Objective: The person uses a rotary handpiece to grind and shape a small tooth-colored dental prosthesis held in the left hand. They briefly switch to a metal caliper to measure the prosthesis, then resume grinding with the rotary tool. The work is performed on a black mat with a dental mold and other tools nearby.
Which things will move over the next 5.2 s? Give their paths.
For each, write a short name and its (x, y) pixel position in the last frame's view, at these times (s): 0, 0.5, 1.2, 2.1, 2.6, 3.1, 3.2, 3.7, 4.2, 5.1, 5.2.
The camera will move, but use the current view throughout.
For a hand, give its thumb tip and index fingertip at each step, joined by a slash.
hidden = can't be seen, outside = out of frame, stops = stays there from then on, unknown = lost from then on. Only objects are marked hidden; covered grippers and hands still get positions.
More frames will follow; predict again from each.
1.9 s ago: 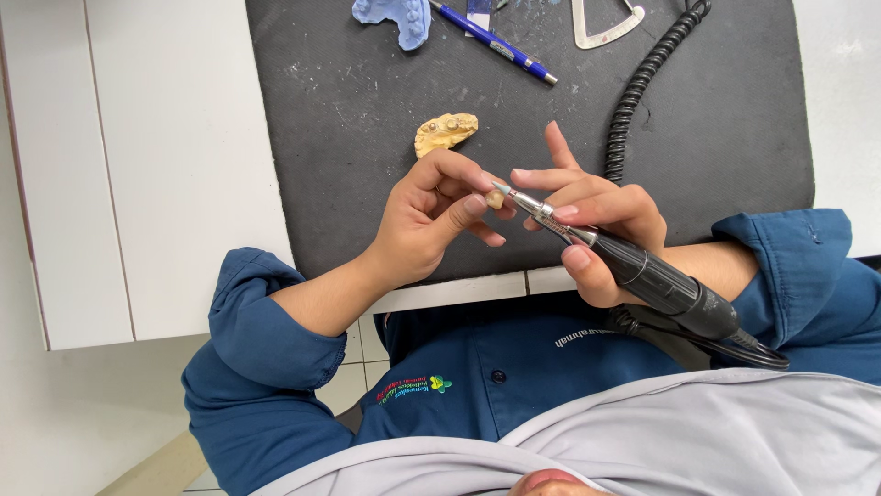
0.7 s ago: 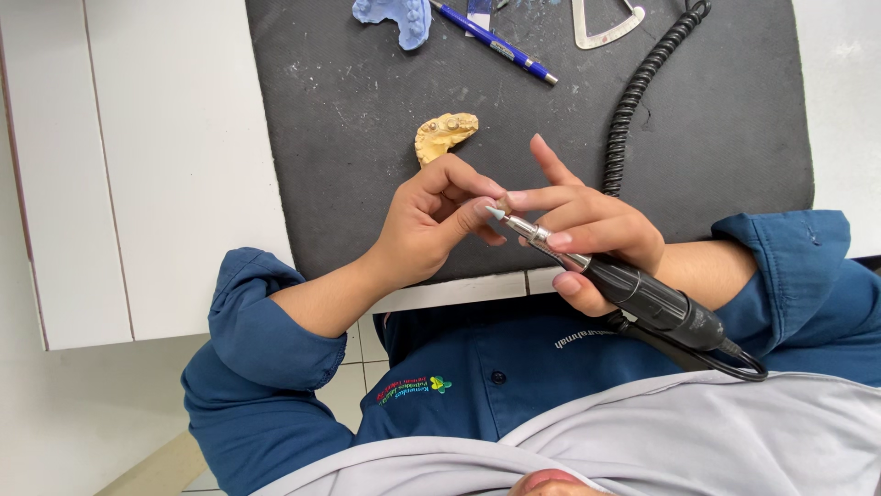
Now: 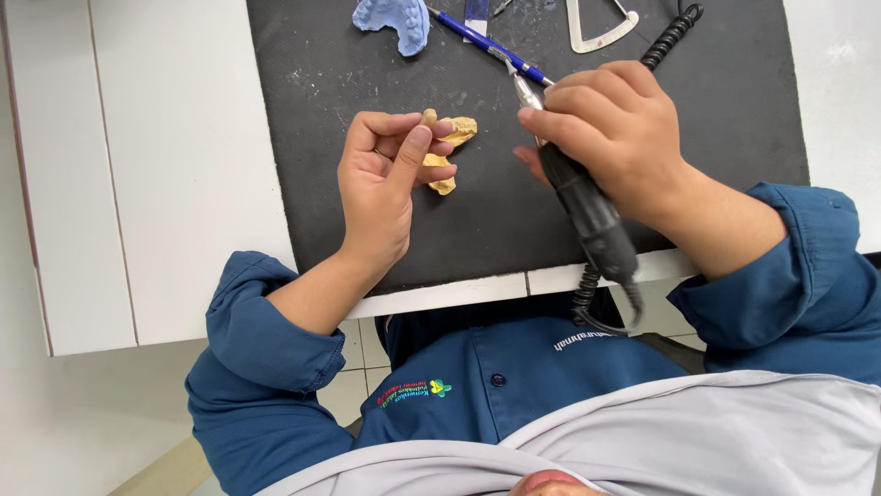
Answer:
black and silver rotary handpiece: (574, 186) (482, 182) (524, 176) stops
small tooth-colored dental prosthesis: (429, 118) (433, 131) (466, 171) (463, 164) (474, 176) (478, 174) (478, 175) (463, 148) stops
metal caliper: (597, 23) (597, 23) outside (554, 89) (532, 163) (531, 165) (532, 165) (525, 163) (542, 178) (537, 186) (535, 190)
left hand: (420, 134)/(417, 122) (429, 144)/(443, 113) (465, 181)/(472, 156) (462, 174)/(469, 151) (473, 185)/(480, 159) (476, 184)/(484, 160) (477, 184)/(484, 160) (458, 159)/(468, 138) (450, 153)/(462, 136) stops
right hand: (525, 143)/(531, 119) (522, 147)/(502, 128) (573, 38)/outside (541, 116)/(550, 85) (535, 165)/(512, 133) (530, 179)/(509, 138) (529, 178)/(507, 136) (538, 175)/(505, 142) (563, 140)/(503, 159) (551, 146)/(510, 170) (542, 162)/(512, 180)

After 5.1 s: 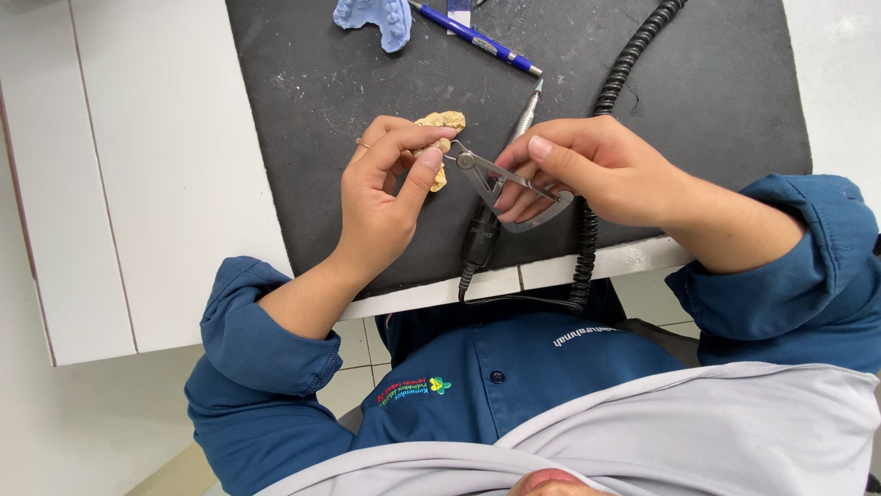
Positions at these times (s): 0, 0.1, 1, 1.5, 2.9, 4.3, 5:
small tooth-colored dental prosthesis: (442, 145) (443, 147) (452, 178) (451, 176) (456, 174) (458, 169) (456, 166)
metal caliper: (513, 190) (512, 194) (513, 221) (515, 218) (519, 221) stops
left hand: (435, 155)/(447, 137) (436, 156)/(448, 138) (449, 183)/(465, 172) (449, 182)/(466, 169) (450, 181)/(467, 167) stops
right hand: (539, 143)/(499, 169) (530, 160)/(502, 179) (521, 221)/(509, 217) (523, 215)/(507, 218) (522, 213)/(518, 223) (521, 214)/(515, 219) (525, 208)/(514, 214)

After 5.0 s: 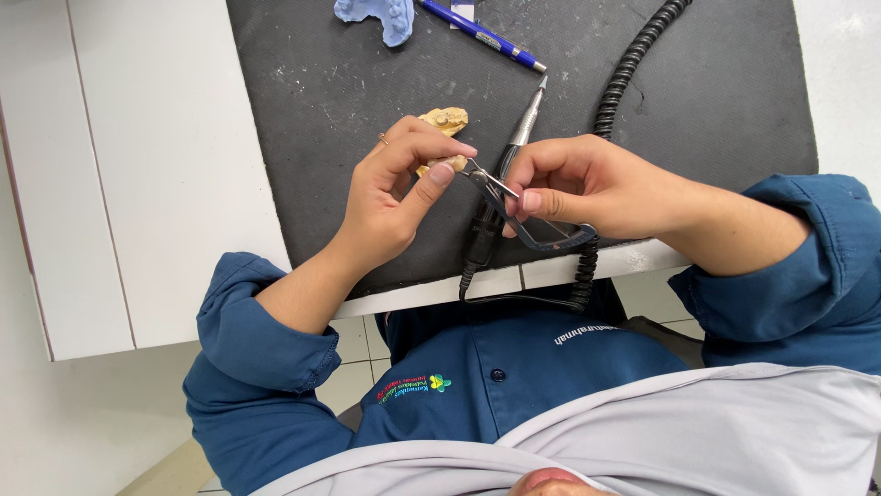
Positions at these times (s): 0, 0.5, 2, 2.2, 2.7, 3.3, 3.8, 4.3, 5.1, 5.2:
small tooth-colored dental prosthesis: (456, 163) (456, 162) (452, 158) (449, 158) (450, 159) (449, 156) (450, 156) (453, 159) (432, 144) (430, 145)
metal caliper: (524, 216) (525, 217) (520, 211) (516, 208) (516, 208) (519, 210) (522, 211) (527, 208) (571, 27) (545, 40)
left hand: (449, 172)/(466, 157) (450, 171)/(466, 155) (444, 167)/(460, 152) (443, 165)/(459, 152) (445, 167)/(460, 153) (441, 164)/(458, 150) (443, 164)/(461, 150) (445, 167)/(461, 151) (417, 142)/(449, 124) (414, 142)/(446, 125)
right hand: (526, 205)/(514, 211) (526, 207)/(512, 213) (526, 199)/(531, 220) (523, 200)/(531, 213) (521, 200)/(530, 215) (525, 186)/(523, 216) (529, 178)/(533, 217) (529, 172)/(539, 210) (600, 47)/(605, 38) (570, 77)/(571, 66)

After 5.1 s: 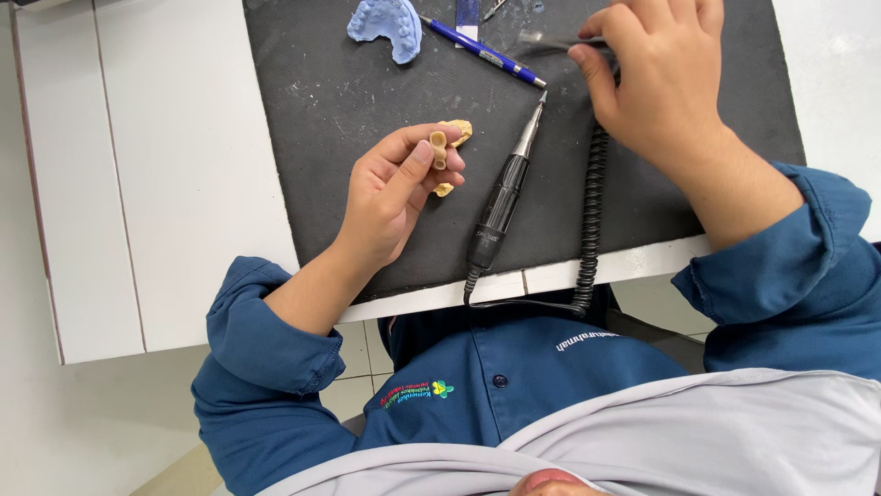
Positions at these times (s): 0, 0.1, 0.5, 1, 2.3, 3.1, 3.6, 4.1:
black and silver rotary handpiece: (509, 183) (509, 183) (492, 197) (481, 196) (591, 216) (645, 221) (568, 291) (605, 261)
small tooth-colored dental prosthesis: (438, 149) (437, 149) (436, 156) (417, 145) (433, 166) (454, 144) (460, 190) (467, 234)
metal caliper: (567, 44) (541, 58) stops
left hand: (424, 146)/(454, 131) (422, 146)/(452, 131) (419, 151)/(440, 132) (402, 144)/(396, 141) (429, 177)/(443, 136) (438, 146)/(458, 120) (444, 192)/(459, 168) (466, 205)/(465, 210)
right hand: (595, 62)/(599, 54) (567, 89)/(568, 79) (545, 174)/(483, 157) (531, 163)/(475, 156) (573, 196)/(564, 147) (613, 188)/(616, 154) (547, 283)/(541, 246) (568, 266)/(549, 244)

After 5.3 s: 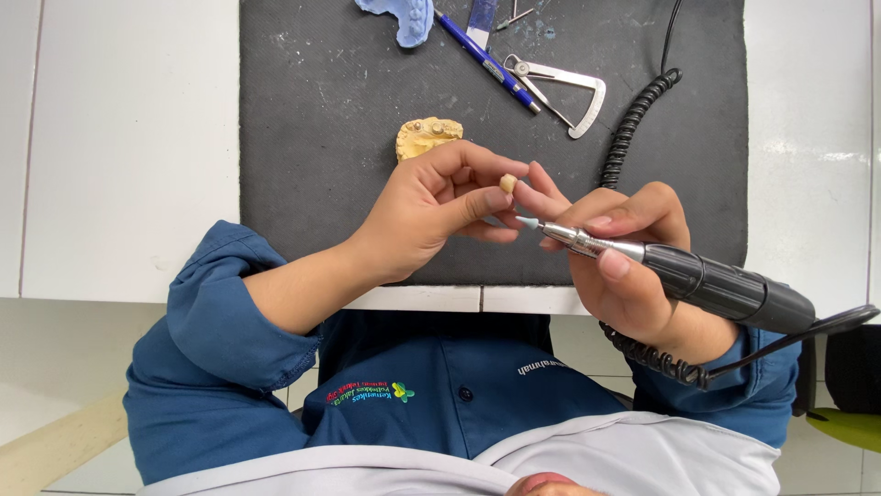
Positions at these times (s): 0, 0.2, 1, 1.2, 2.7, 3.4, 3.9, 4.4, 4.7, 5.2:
black and silver rotary handpiece: (677, 273) (686, 302) (642, 323) (637, 326) (635, 327) (622, 330) (628, 326) (623, 326) (625, 326) (645, 326)
small tooth-colored dental prosthesis: (507, 186) (510, 200) (514, 227) (511, 226) (511, 230) (507, 229) (509, 227) (506, 229) stops
left hand: (503, 193)/(523, 175) (500, 216)/(514, 200) (506, 241)/(518, 223) (504, 242)/(517, 224) (505, 241)/(519, 220) (505, 238)/(525, 218) (504, 237)/(526, 220) (502, 236)/(524, 220) (498, 232)/(524, 218) (499, 247)/(517, 231)
right hand: (609, 256)/(611, 237) (625, 272)/(636, 244) (576, 285)/(600, 259) (572, 296)/(591, 267) (571, 293)/(591, 264) (555, 298)/(578, 275) (557, 291)/(579, 267) (555, 292)/(578, 268) (555, 294)/(579, 268) (584, 303)/(591, 275)

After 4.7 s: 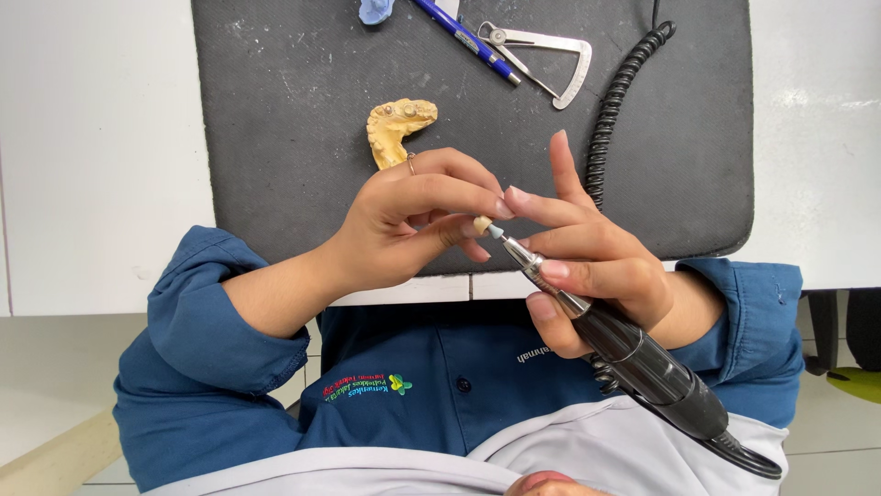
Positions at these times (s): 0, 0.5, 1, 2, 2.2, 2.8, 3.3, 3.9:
black and silver rotary handpiece: (610, 333) (629, 337) (621, 343) (615, 339) (612, 335) (611, 335) (610, 336) (619, 327)
left hand: (475, 226)/(499, 212) (475, 244)/(495, 225) (479, 243)/(494, 225) (481, 238)/(497, 223) (480, 234)/(496, 219) (482, 235)/(492, 217) (479, 233)/(494, 216) (477, 221)/(499, 205)
right hand: (537, 294)/(558, 271) (566, 306)/(568, 281) (555, 306)/(567, 281) (542, 296)/(558, 276) (539, 291)/(557, 272) (538, 291)/(555, 267) (537, 292)/(552, 270) (545, 285)/(562, 267)

